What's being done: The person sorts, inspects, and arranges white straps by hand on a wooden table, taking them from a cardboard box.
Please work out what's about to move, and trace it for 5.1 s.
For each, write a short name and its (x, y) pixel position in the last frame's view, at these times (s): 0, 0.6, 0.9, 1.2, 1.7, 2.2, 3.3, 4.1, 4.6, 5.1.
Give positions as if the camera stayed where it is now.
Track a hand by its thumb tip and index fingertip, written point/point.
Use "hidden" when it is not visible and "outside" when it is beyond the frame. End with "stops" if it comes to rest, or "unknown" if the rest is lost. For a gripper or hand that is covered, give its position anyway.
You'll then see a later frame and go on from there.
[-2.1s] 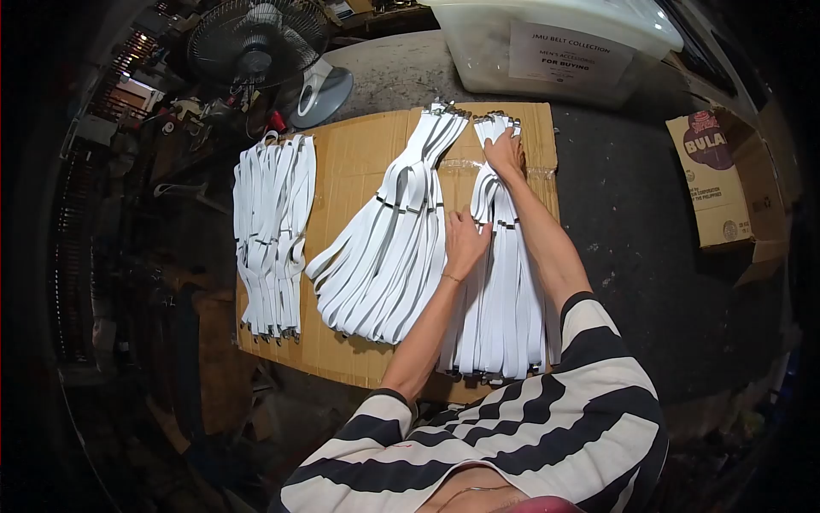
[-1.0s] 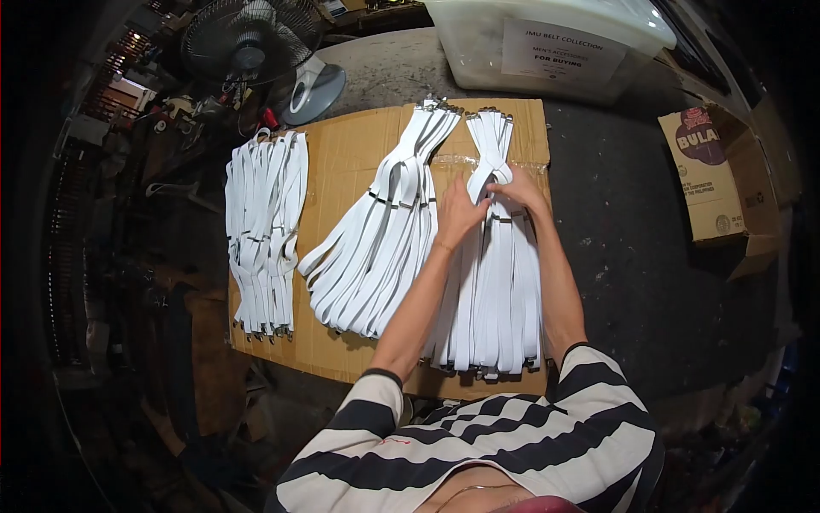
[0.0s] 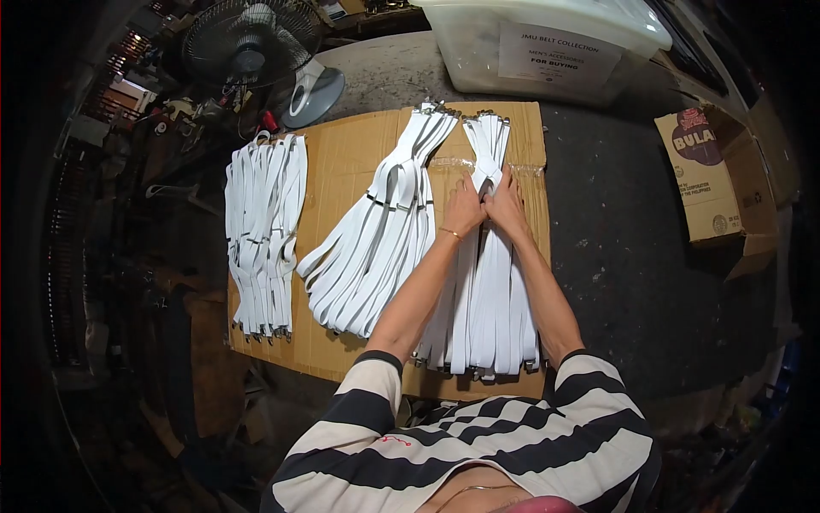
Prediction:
white suspender strap with metal clips: (487, 203) (488, 207) (488, 205) (491, 204) (492, 206) (491, 211) (484, 232) (471, 239) (471, 239) hidden
left hand: (483, 201)/(463, 171) (485, 204)/(473, 168) (487, 190)/(473, 163) (484, 169)/(477, 158) (484, 167)/(473, 159) (459, 212)/(446, 196) (428, 339)/(422, 323) (388, 401)/(386, 396) (342, 443)/(351, 449) (307, 498)/(312, 500)
right hand: (489, 195)/(510, 165) (494, 198)/(500, 172) (501, 182)/(503, 171) (494, 177)/(503, 169) (495, 180)/(506, 174) (521, 211)/(528, 203) (537, 276)/(543, 267) (452, 236)/(452, 223) (331, 421)/(334, 416) (309, 486)/(308, 481)

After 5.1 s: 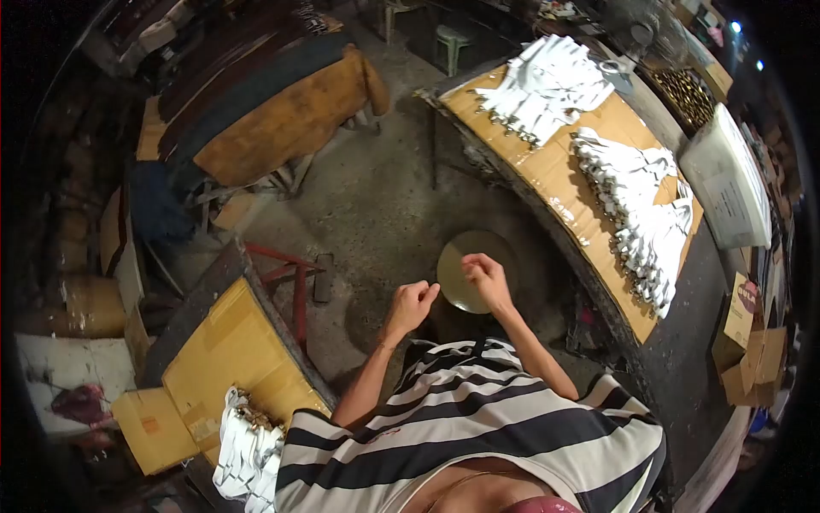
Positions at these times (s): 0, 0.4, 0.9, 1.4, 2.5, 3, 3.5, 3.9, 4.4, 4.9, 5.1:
white suspender strap with metal clips: hidden hidden hidden hidden (526, 70) (535, 57) (520, 81) (522, 85) (499, 100) (474, 126) (465, 150)
left hand: (439, 285)/(423, 296) (438, 282)/(441, 280) (513, 254)/(508, 244) (521, 172)/(512, 182) (529, 81)/(522, 74) (541, 68)/(543, 71) (520, 85)/(524, 92) (525, 80)/(529, 86) (512, 78)/(517, 84) (499, 59)/(501, 63) (504, 60)/(506, 65)
right hand: (471, 268)/(465, 264) (407, 264)/(414, 263) (491, 228)/(486, 239) (511, 166)/(503, 165) (509, 136)/(505, 140) (520, 113)/(513, 116) (520, 97)/(516, 99) (527, 95)/(517, 94) (500, 104)/(495, 107) (470, 149)/(461, 154) (456, 181)/(447, 184)

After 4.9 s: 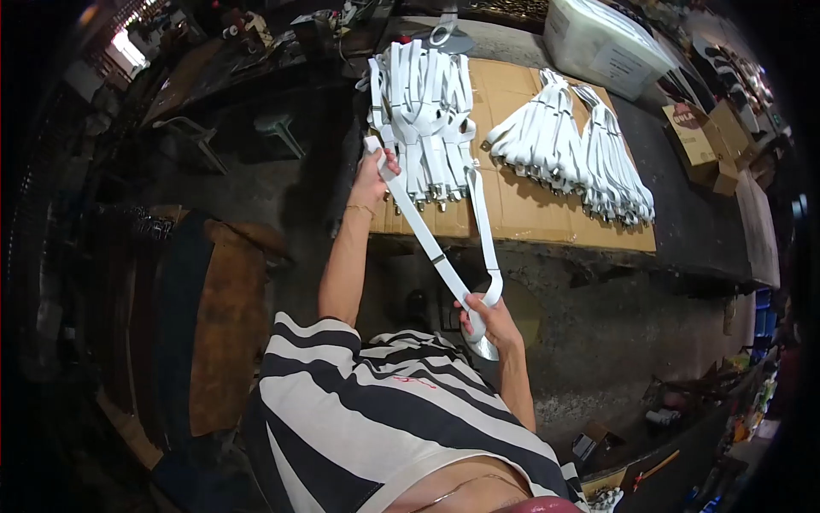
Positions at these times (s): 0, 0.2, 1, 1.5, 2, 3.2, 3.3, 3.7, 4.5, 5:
white suspender strap with metal clips: (438, 259) (458, 295) (474, 312) (454, 268) (433, 241) (516, 370) (529, 346) (505, 290) (483, 340) (484, 357)
left hand: (381, 147)/(386, 150) (393, 148)/(400, 152) (422, 142)/(434, 153) (406, 110)/(417, 121) (386, 101)/(395, 109) (378, 41)/(396, 43) (385, 25)/(405, 28) (433, 110)/(439, 119) (422, 162)/(431, 172) (412, 182)/(424, 189)
right hand: (467, 297)/(461, 305) (486, 339)/(478, 344) (501, 368)/(493, 376) (474, 318)/(468, 329) (453, 292)/(448, 304) (572, 507)/outside (580, 491)/(568, 499) (549, 392)/(542, 405) (517, 407)/(512, 421) (516, 423)/(511, 432)

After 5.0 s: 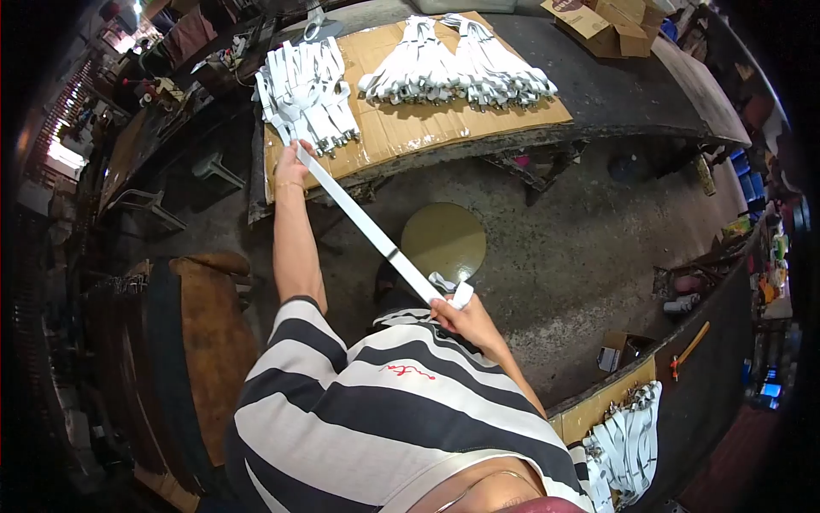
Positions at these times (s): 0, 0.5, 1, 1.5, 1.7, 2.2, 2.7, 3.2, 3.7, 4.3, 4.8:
white suspender strap with metal clips: (389, 253) (431, 295) (454, 308) (498, 295) (505, 290) (503, 283) (490, 266) (477, 241) (451, 225) (444, 199) (419, 217)
left hand: (290, 140)/(300, 140) (253, 83)/(258, 81) (371, 238)/(379, 243) (492, 276)/(495, 302) (509, 265)/(520, 277) (510, 260)/(517, 268) (487, 215)/(495, 222) (441, 112)/(452, 118) (392, 78)/(402, 81) (348, 52)/(364, 58) (318, 66)/(331, 70)
right hand: (436, 301)/(439, 316) (543, 418)/(544, 428) (513, 324)/(500, 338) (498, 294)/(491, 298) (505, 294)/(495, 300) (504, 291)/(495, 303) (495, 293)/(488, 309) (495, 302)/(490, 317) (479, 290)/(475, 305) (476, 258)/(479, 272) (514, 332)/(511, 344)

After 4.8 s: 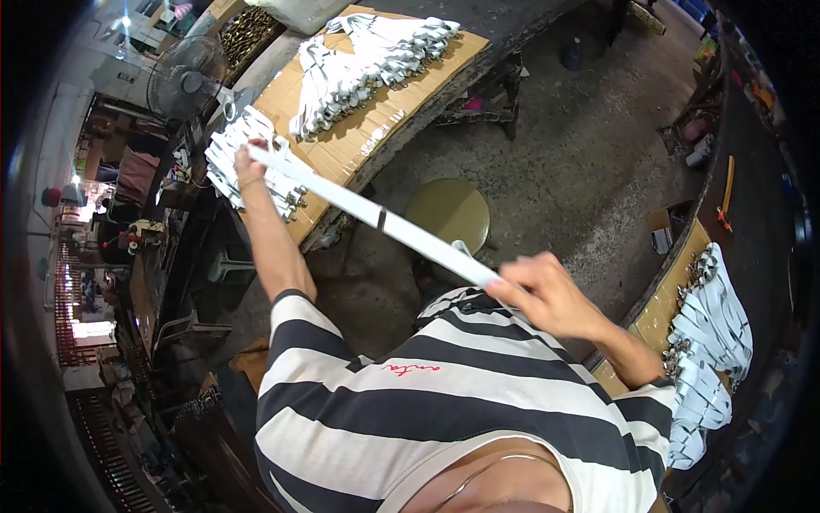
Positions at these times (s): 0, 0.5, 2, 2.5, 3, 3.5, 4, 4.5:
white suspender strap with metal clips: (382, 219) (355, 340) (274, 277) (208, 239) (355, 179) (442, 95) (375, 26) outside
left hand: (240, 144)/(252, 140) (160, 181)/(163, 175) (345, 292)/(358, 300) (305, 247)/(322, 223) (428, 204)/(430, 196) (486, 177)/(484, 158) (436, 131)/(427, 126) (431, 43)/(422, 31)
right hand: (495, 286)/(507, 297) (593, 443)/(626, 426) (385, 245)/(379, 238) (288, 236)/(281, 228) (431, 157)/(410, 160) (451, 45)/(436, 58) outside outside

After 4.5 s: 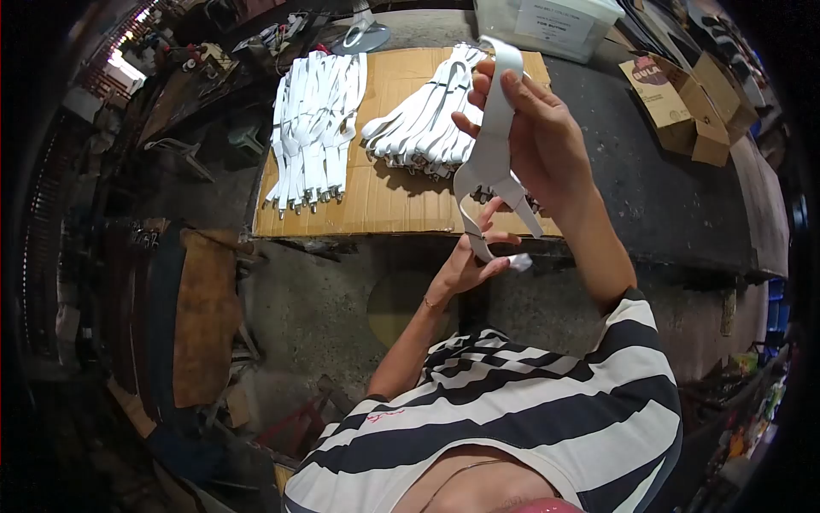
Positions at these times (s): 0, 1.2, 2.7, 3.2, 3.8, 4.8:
white suspender strap with metal clips: (487, 173) (472, 22) (442, 63) (427, 67) (405, 75) hidden
left hand: (507, 264)/(514, 246) (492, 160)/(502, 155) (428, 121)/(426, 129) (391, 126)/(376, 120) (421, 221)/(412, 218) (412, 450)/(412, 451)
right hand: (518, 73)/(480, 70) outside (461, 42)/(467, 44) (468, 42)/(472, 45) (406, 94)/(403, 94) (412, 317)/(416, 315)

